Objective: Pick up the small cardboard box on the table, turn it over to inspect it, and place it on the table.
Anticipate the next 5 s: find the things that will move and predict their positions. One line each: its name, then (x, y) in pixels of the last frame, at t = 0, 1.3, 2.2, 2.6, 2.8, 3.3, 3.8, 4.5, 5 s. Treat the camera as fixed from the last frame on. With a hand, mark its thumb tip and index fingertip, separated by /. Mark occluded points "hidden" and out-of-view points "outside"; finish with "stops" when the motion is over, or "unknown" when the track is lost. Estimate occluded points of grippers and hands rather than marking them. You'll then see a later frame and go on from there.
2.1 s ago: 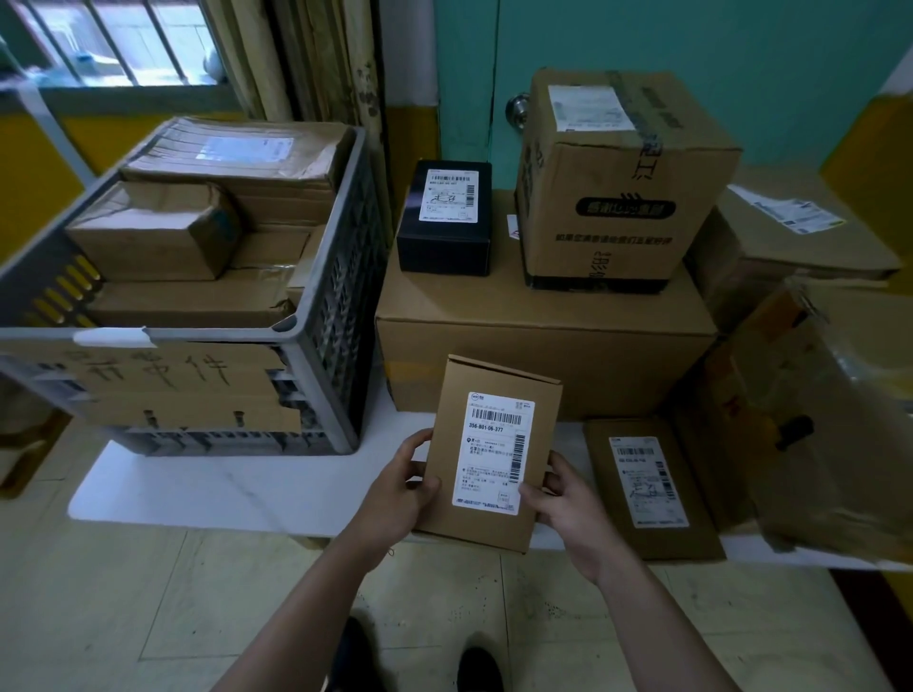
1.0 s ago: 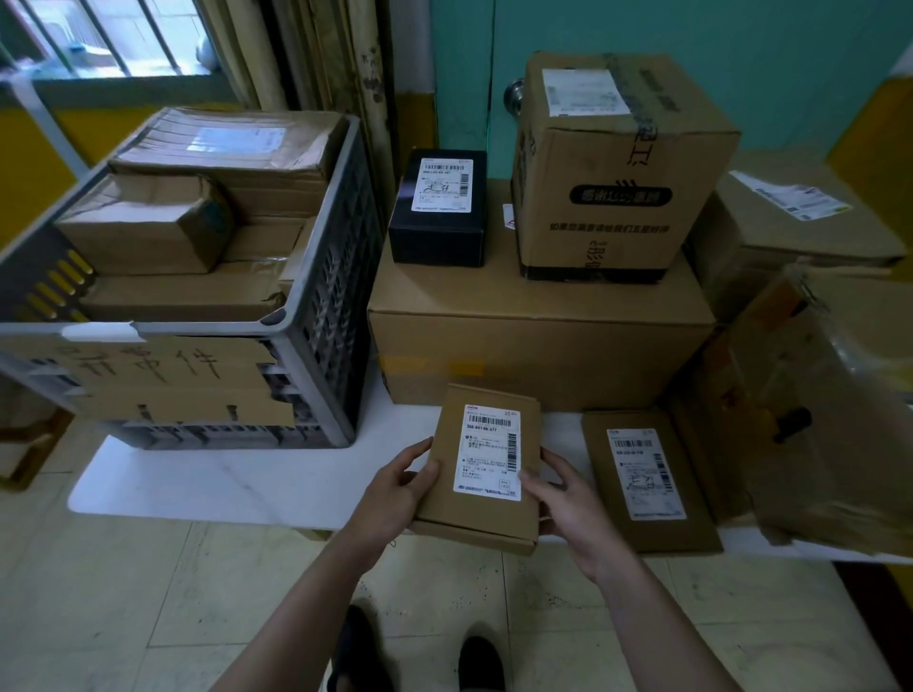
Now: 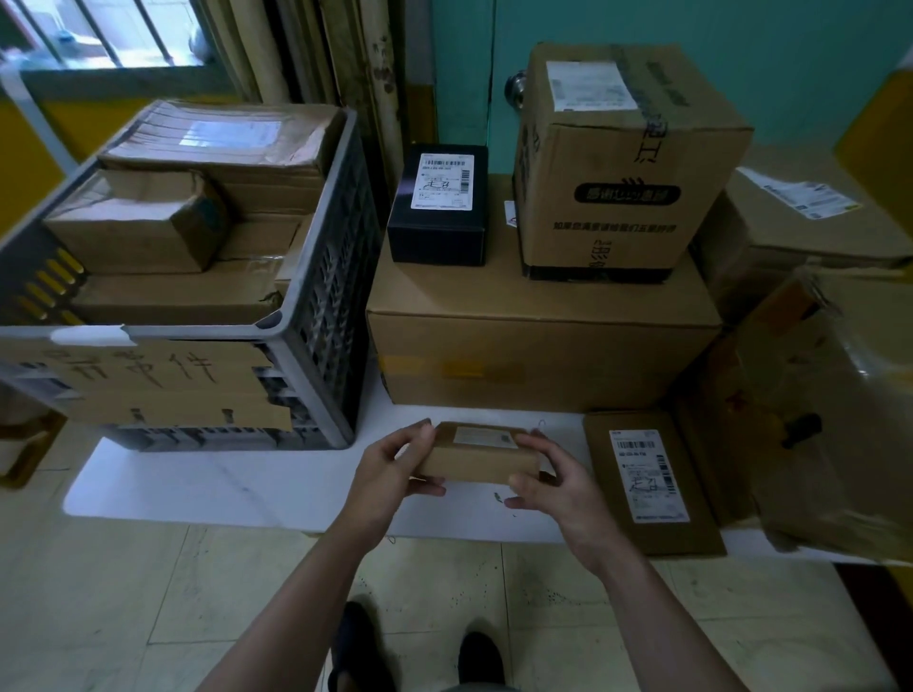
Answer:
small flat cardboard box with shipping label: (478, 454) (484, 445) (494, 448) (496, 452) (490, 459) (488, 461) (481, 472) (489, 475) (494, 469)
left hand: (432, 428)/(444, 431) (432, 417)/(432, 430) (437, 424)/(452, 417) (448, 432)/(450, 411) (440, 429)/(443, 413) (440, 437)/(440, 413) (439, 442)/(440, 425) (459, 457)/(448, 431) (461, 452)/(452, 433)
right hand: (507, 477)/(511, 440) (514, 458)/(522, 431) (524, 453)/(532, 429) (531, 446)/(534, 429) (528, 446)/(530, 431) (530, 448)/(534, 428) (522, 458)/(532, 431) (530, 457)/(537, 435) (528, 469)/(537, 446)

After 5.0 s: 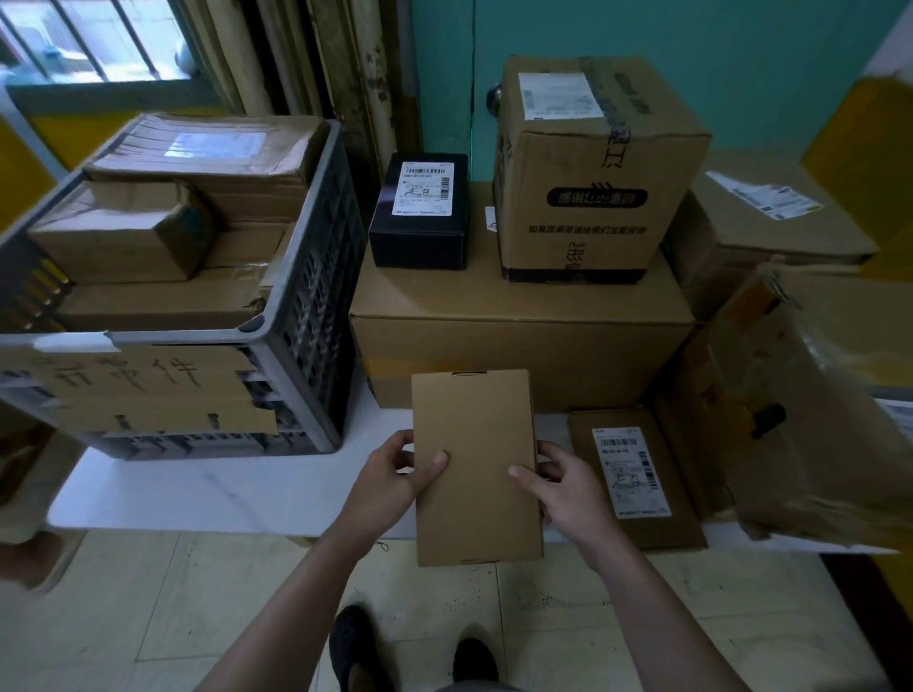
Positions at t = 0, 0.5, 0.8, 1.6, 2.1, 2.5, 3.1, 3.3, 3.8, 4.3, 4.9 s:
small flat cardboard box with shipping label: (476, 467) (468, 461) (464, 456) (470, 458) (473, 468) (467, 476) (471, 467) (470, 457) (465, 443) (466, 440) (471, 450)
left hand: (444, 450)/(436, 433) (442, 470)/(432, 450) (437, 462)/(434, 448) (440, 475)/(415, 430) (452, 488)/(432, 445) (442, 488)/(430, 459) (414, 450)/(424, 442) (414, 439)/(424, 437) (421, 434)/(423, 425) (416, 438)/(420, 415) (426, 453)/(427, 424)
right hand: (510, 466)/(518, 444) (501, 467)/(511, 447) (504, 476)/(511, 457) (510, 482)/(519, 444) (513, 479)/(520, 449) (503, 490)/(504, 470) (496, 482)/(506, 449) (498, 469)/(509, 439) (500, 448)/(507, 418) (502, 447)/(510, 413) (500, 459)/(508, 435)

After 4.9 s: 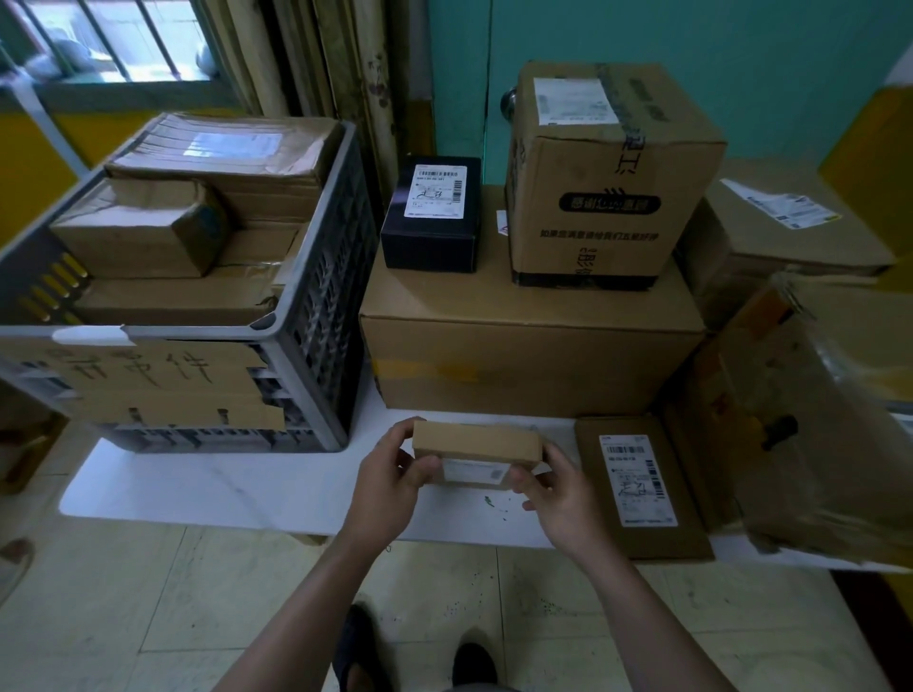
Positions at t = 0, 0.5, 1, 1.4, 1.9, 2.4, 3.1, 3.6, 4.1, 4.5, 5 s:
small flat cardboard box with shipping label: (476, 452) (478, 465) (470, 463) (466, 482) (482, 479) (466, 466) (472, 465) (468, 475) (461, 480) (477, 490) (476, 450)
left hand: (432, 454)/(433, 425) (447, 453)/(434, 421) (435, 457)/(428, 462) (418, 451)/(425, 482) (464, 515)/(455, 443) (454, 485)/(436, 446) (457, 491)/(435, 443) (445, 478)/(425, 427) (448, 451)/(434, 418) (484, 452)/(465, 410) (473, 432)/(466, 404)
right hand: (506, 462)/(514, 439) (521, 473)/(515, 452) (513, 460)/(528, 424) (514, 464)/(530, 433) (538, 454)/(536, 449) (520, 455)/(500, 457) (526, 460)/(509, 466) (516, 487)/(501, 494) (491, 490)/(469, 514) (488, 459)/(460, 465) (493, 439)/(469, 452)

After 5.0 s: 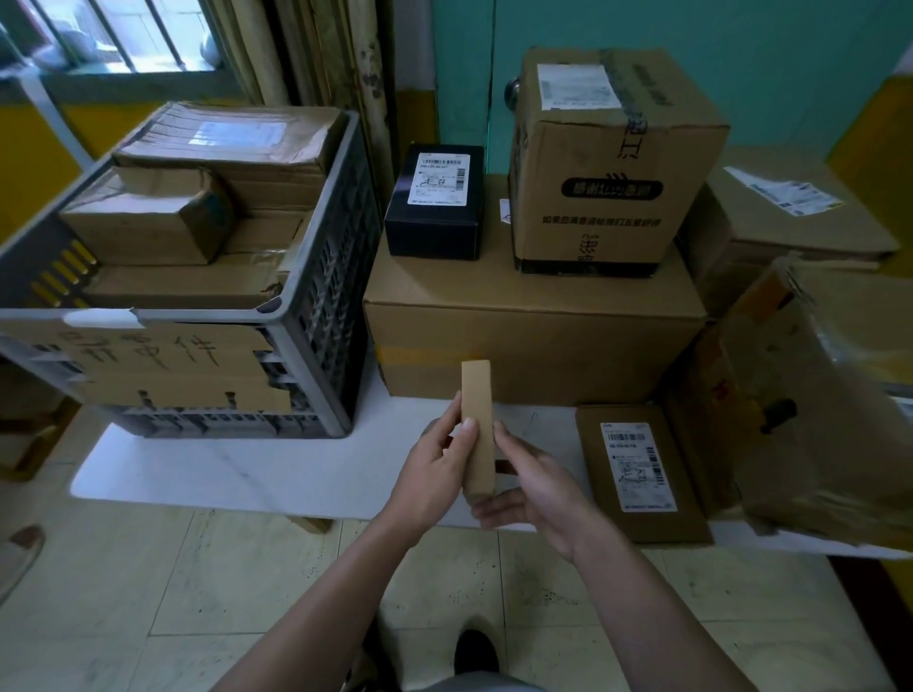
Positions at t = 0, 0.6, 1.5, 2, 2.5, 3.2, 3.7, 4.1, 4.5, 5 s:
small flat cardboard box with shipping label: (478, 432) (482, 437) (481, 444) (477, 456) (474, 456) (480, 453) (474, 452) (481, 443) (478, 450) (472, 483)
left hand: (474, 415)/(468, 388) (493, 468)/(475, 411) (468, 442)/(469, 423) (468, 455)/(466, 429) (467, 455)/(460, 416) (509, 466)/(473, 404) (485, 436)/(469, 401) (451, 411)/(465, 395) (457, 406)/(468, 400) (448, 408)/(456, 420)
right hand: (494, 421)/(471, 435) (497, 431)/(470, 435) (496, 452)/(478, 434) (492, 446)/(471, 447) (491, 426)/(477, 442) (486, 383)/(484, 372) (480, 385)/(469, 394) (492, 388)/(470, 395) (489, 394)/(469, 395) (490, 410)/(464, 418)

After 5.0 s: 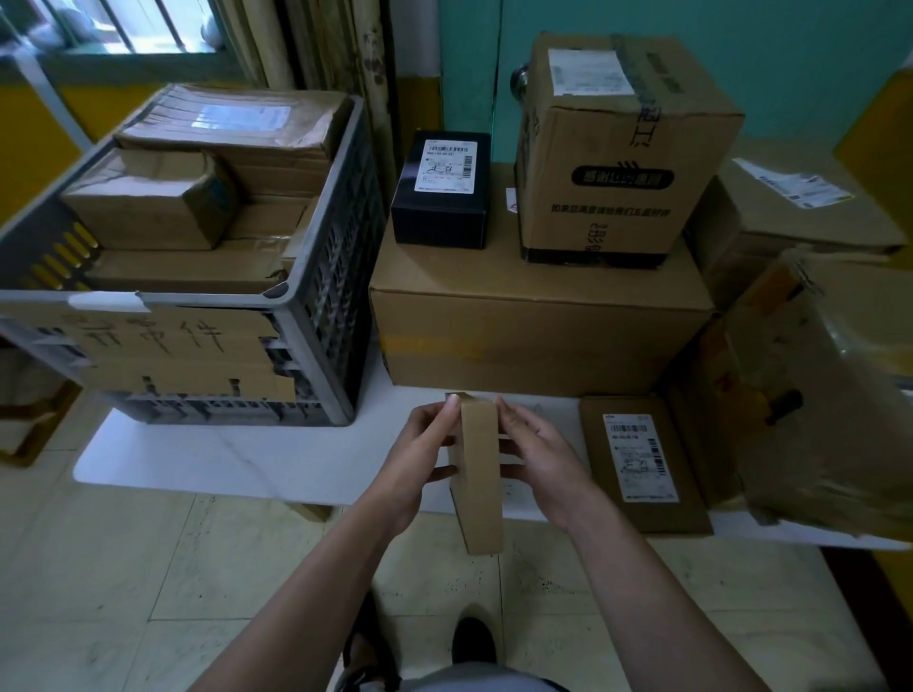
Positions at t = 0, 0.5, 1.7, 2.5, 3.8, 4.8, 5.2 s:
small flat cardboard box with shipping label: (478, 471) (467, 475) (471, 456) (479, 434) (490, 440) (482, 438) (479, 437)
left hand: (455, 396)/(462, 408) (470, 416)/(465, 421) (461, 415)/(471, 398) (463, 403)/(465, 418) (491, 418)/(482, 389) (468, 415)/(473, 397) (463, 408)/(471, 398)
right hand: (498, 399)/(470, 406) (480, 423)/(470, 410) (485, 420)/(495, 383) (490, 413)/(479, 405) (503, 417)/(488, 405) (496, 460)/(478, 405) (492, 460)/(484, 396)

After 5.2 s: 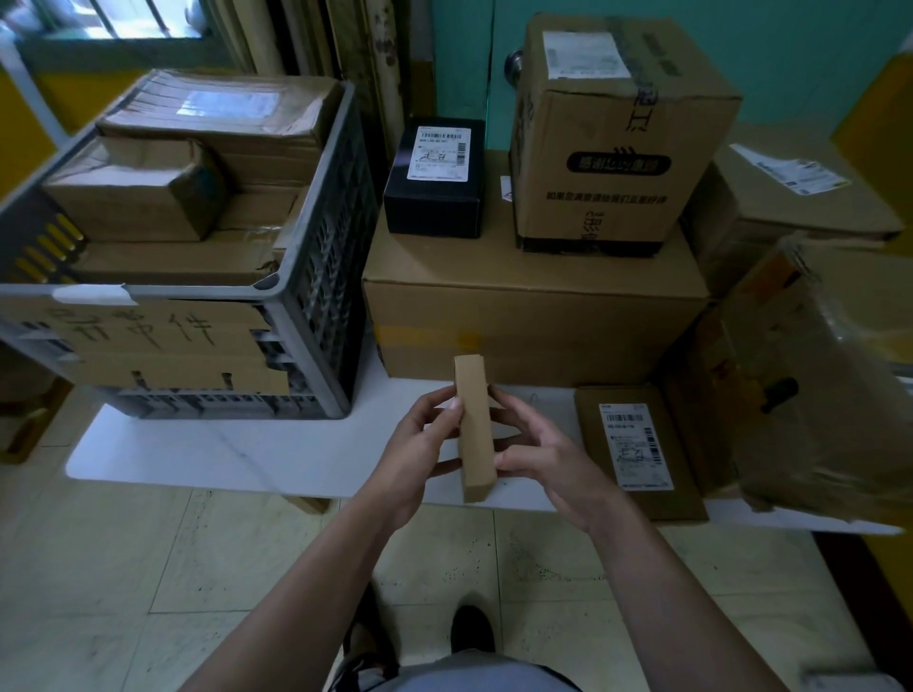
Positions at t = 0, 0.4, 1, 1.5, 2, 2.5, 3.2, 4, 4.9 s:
small flat cardboard box with shipping label: (475, 428) (487, 433) (487, 439) (488, 441) (476, 456) (475, 456) (474, 429) (476, 450) (477, 444)
left hand: (458, 399)/(466, 389) (475, 412)/(466, 382) (477, 408)/(475, 389) (473, 402)/(480, 390) (450, 388)/(478, 398) (471, 433)/(478, 405) (473, 430)/(467, 386) (467, 406)/(467, 406) (459, 390)/(468, 413)
right hand: (487, 451)/(480, 387) (491, 402)/(482, 384) (494, 399)/(488, 368) (498, 379)/(488, 375) (494, 392)/(488, 376) (486, 425)/(483, 401) (484, 428)/(481, 401) (489, 426)/(479, 392) (493, 408)/(478, 411)

